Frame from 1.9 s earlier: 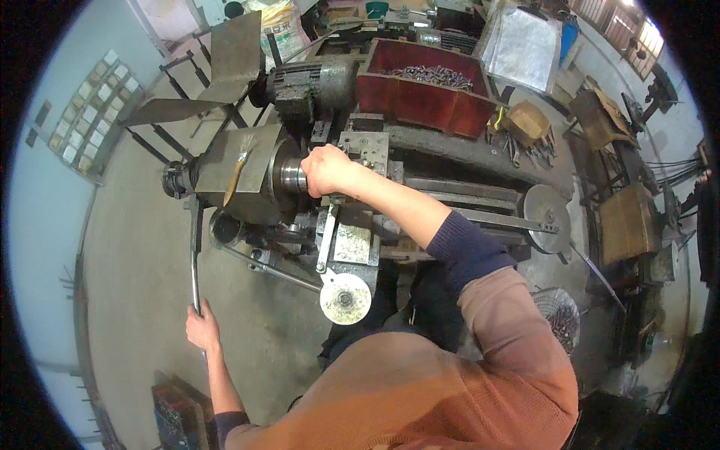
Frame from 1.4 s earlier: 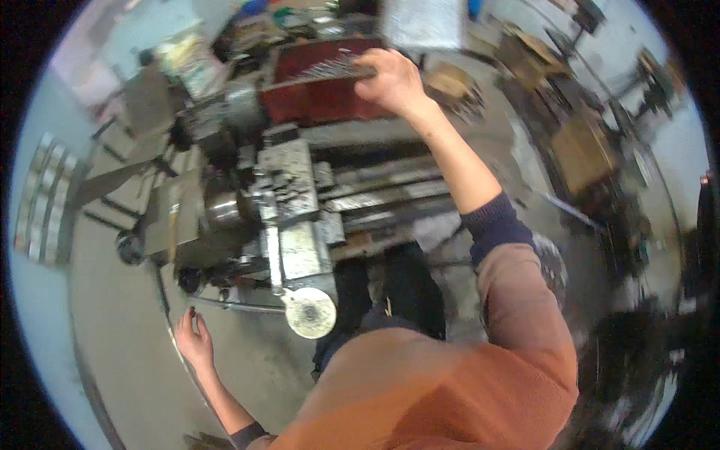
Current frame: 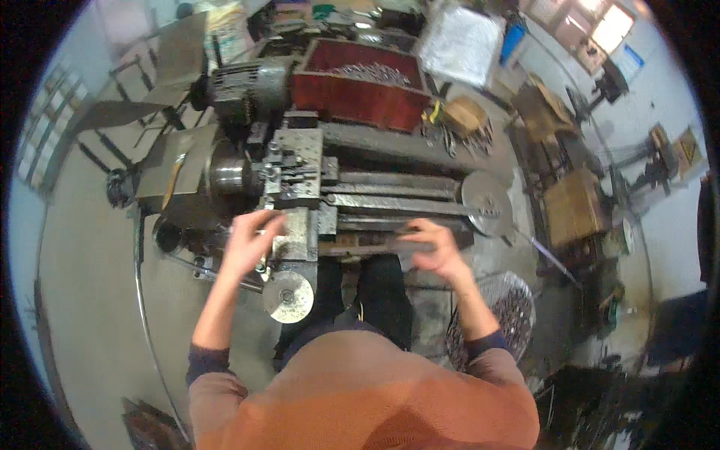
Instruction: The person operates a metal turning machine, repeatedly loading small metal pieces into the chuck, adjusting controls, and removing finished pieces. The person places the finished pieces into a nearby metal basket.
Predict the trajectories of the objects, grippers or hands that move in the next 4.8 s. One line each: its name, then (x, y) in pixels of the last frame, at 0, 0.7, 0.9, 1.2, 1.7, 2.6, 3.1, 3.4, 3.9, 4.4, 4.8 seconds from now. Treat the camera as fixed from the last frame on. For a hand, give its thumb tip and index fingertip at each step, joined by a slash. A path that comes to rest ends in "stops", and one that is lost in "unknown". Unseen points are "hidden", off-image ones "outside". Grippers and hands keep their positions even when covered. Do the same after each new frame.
long steel chuck lever: (142, 309) (142, 309) (142, 309) (142, 309) (129, 306) (108, 294) (114, 295) stops
steel lever with large gray disc: (514, 229) (514, 229) (514, 229) (514, 229) (514, 229) (514, 229) (514, 229) (514, 229) (517, 227) (520, 238) (515, 248)
small metal piece: hidden (261, 208) (259, 173) stops
left hand: (280, 219)/(281, 221) (255, 225)/(255, 215) (155, 252)/(147, 233) (143, 331)/(136, 328) (135, 328)/(133, 327) (108, 307)/(106, 302) (189, 280)/(189, 274) (201, 272)/(202, 270) (183, 279)/(180, 276) (160, 256)/(160, 254) (178, 244)/(172, 241)
right hand: (416, 257)/(403, 238) (295, 222)/(278, 214) (274, 177)/(268, 170) (268, 173)/(268, 170) (266, 173)/(270, 167) (267, 177)/(269, 172) (415, 188)/(406, 173) (479, 219)/(474, 208) (525, 231)/(526, 220) (536, 268)/(540, 267) (521, 287)/(528, 289)

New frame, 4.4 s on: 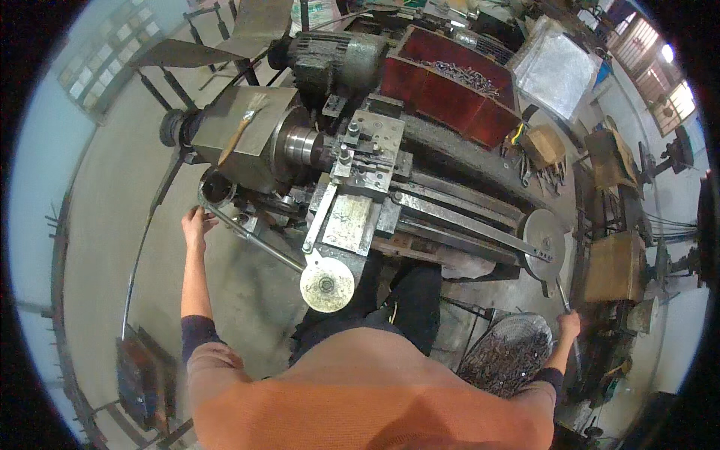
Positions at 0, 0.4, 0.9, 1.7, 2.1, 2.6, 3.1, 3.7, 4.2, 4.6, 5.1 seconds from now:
steel lever with brass-colored disc: (290, 262) (291, 262) (290, 263) (282, 287) stops
steel sliding tool carriage: (369, 153) (370, 153) (362, 153) (362, 170) (363, 171) (357, 169) (364, 171) (365, 164) (352, 169) stops
left hand: (200, 207)/(201, 205) (222, 199)/(216, 194) (217, 200)/(215, 197) (194, 281)/(190, 276) (195, 281)/(190, 274) (192, 280)/(188, 275) (194, 282)/(190, 274) (193, 283)/(194, 283) (242, 226)/(234, 221) (240, 230)/(236, 227) (136, 220)/(133, 214)
right hand: (564, 317)/(568, 316) (545, 331)/(550, 335) (543, 327)/(549, 330) (545, 329)/(550, 336) (544, 326)/(551, 326) (551, 310)/(559, 310) (545, 316)/(551, 318) (567, 294)/(574, 295) (536, 312)/(550, 304) (559, 280)/(564, 272) (350, 141)/(342, 129)

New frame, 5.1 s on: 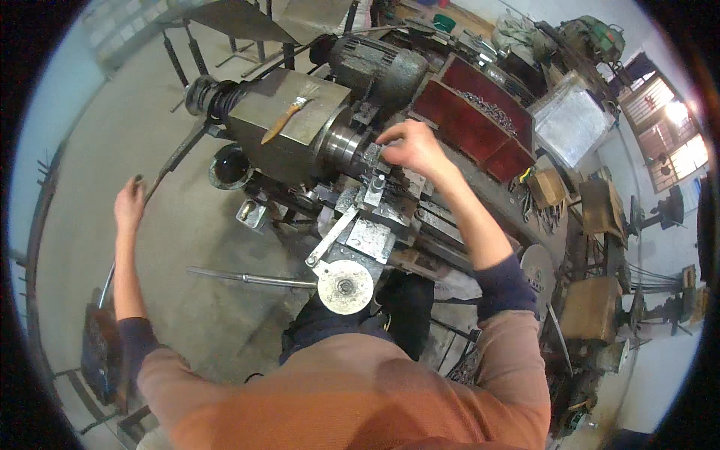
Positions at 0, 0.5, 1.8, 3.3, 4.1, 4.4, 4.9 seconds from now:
long steel chuck lever: (145, 201) (157, 222) (167, 243) (144, 207) (144, 186) (151, 201) (151, 201)
small metal piece: (372, 156) (352, 150) hidden hidden hidden hidden hidden
small metal piece: hidden hidden (357, 180) (365, 151) (373, 154) (366, 156) (366, 156)
left hand: (141, 185)/(138, 177) (153, 237)/(146, 253) (352, 174)/(368, 189) (138, 225)/(137, 218) (143, 201)/(141, 192) (247, 220)/(241, 212) (210, 240)/(208, 237)
right hand: (390, 152)/(382, 140) (354, 156)/(360, 151) (368, 213)/(359, 194) (365, 157)/(365, 152) (379, 158)/(376, 151) (492, 227)/(488, 213) (551, 322)/(556, 317)

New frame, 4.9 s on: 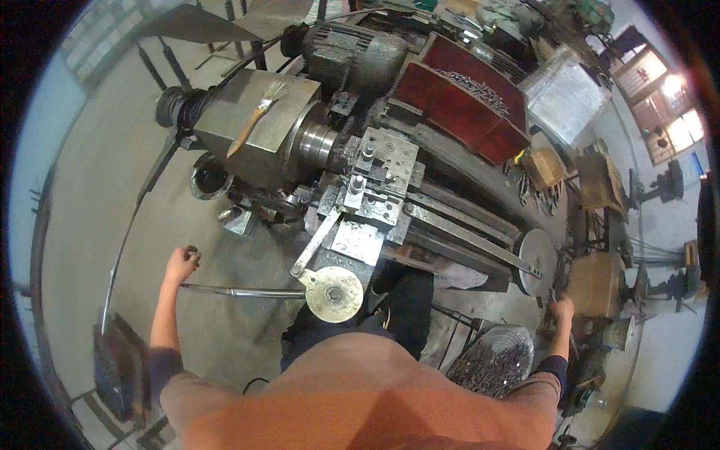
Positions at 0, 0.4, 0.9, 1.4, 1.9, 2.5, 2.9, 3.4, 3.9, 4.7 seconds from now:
steel lever with brass-colored disc: (288, 295) (287, 296) (289, 293) (288, 296) (291, 295) (298, 267) (298, 272) (303, 272) (297, 273) (292, 277)
steel lever with large gray disc: (554, 294) (543, 296) (537, 299) (536, 298) (538, 295) (544, 299) (539, 297) (551, 284) (550, 294) (550, 294)
steel sliding tool carriage: (381, 175) (375, 176) (376, 175) (375, 175) (372, 174) (384, 160) (381, 160) (387, 164) (375, 174) (375, 174)
left hand: (199, 256)/(197, 252) (187, 272)/(188, 276) (183, 263)/(184, 262) (180, 269)/(180, 268) (176, 268)/(176, 265) (216, 192)/(215, 187) (211, 193)/(211, 188) (209, 195)/(209, 191) (213, 211)/(199, 201) (241, 219)/(236, 222)
right hand: (555, 303)/(560, 297) (540, 325)/(545, 323) (530, 331)/(534, 328) (528, 330)/(532, 328) (533, 324)/(537, 326) (541, 323)/(546, 328) (531, 325)/(536, 332) (554, 300)/(561, 302) (522, 318)/(532, 315) (518, 300)/(522, 293)

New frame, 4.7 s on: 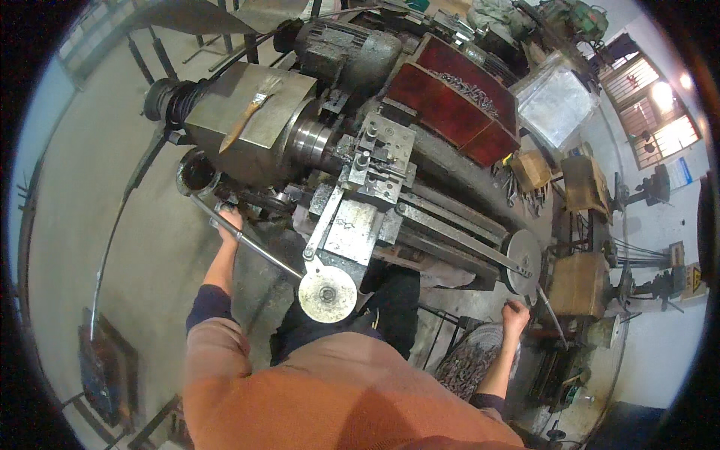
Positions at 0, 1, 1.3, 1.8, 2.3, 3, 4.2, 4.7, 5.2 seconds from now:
wooden-handled paintbrush: (250, 114) (250, 114) (250, 114) (250, 114) (263, 112) (329, 153) (343, 142) (324, 112) (258, 104)
long steel chuck lever: (117, 218) (138, 229) (157, 240) (155, 233) stops
small metal piece: (336, 148) (334, 138) (385, 125) hidden hidden hidden hidden hidden hidden
left hand: (237, 210)/(231, 212) (133, 244)/(130, 252) (163, 263)/(153, 272) (251, 142)/(234, 111) (256, 135)/(250, 117) (301, 171)/(300, 163) (341, 145)/(334, 150) (303, 109)/(301, 104) (235, 142)/(226, 125)
right hand: (508, 308)/(512, 301) (338, 162)/(345, 151) (389, 143)/(394, 137) (374, 181)/(362, 162) (373, 172)/(366, 157) (412, 167)/(401, 143) (482, 256)/(481, 234) (489, 268)/(489, 245) (494, 287)/(491, 268)

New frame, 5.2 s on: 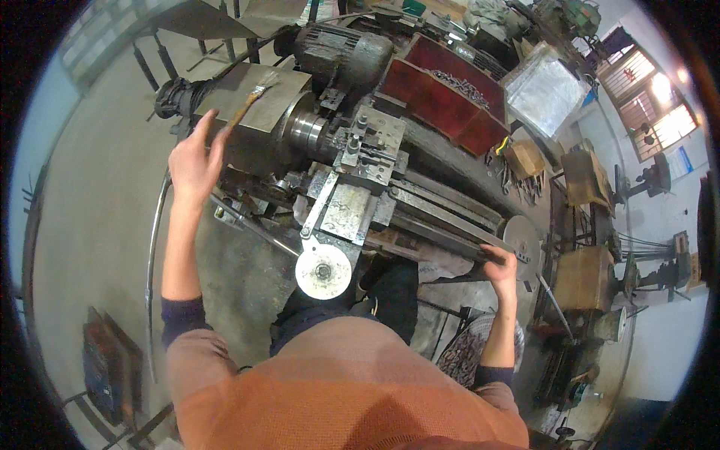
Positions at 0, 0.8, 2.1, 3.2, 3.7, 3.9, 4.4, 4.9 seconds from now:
left hand: (229, 133)/(221, 119) (338, 152)/(334, 149) (329, 177)/(317, 176) (265, 202)/(259, 193) (245, 197)/(242, 188) (255, 202)/(251, 191) (268, 201)/(264, 197) (269, 207)/(269, 202)
right hand: (488, 265)/(483, 246) (483, 282)/(477, 265) (472, 278)/(469, 262) (493, 338)/(492, 335) (487, 348)/(491, 349) (483, 337)/(486, 339) (480, 340)/(487, 340) (496, 328)/(497, 328)

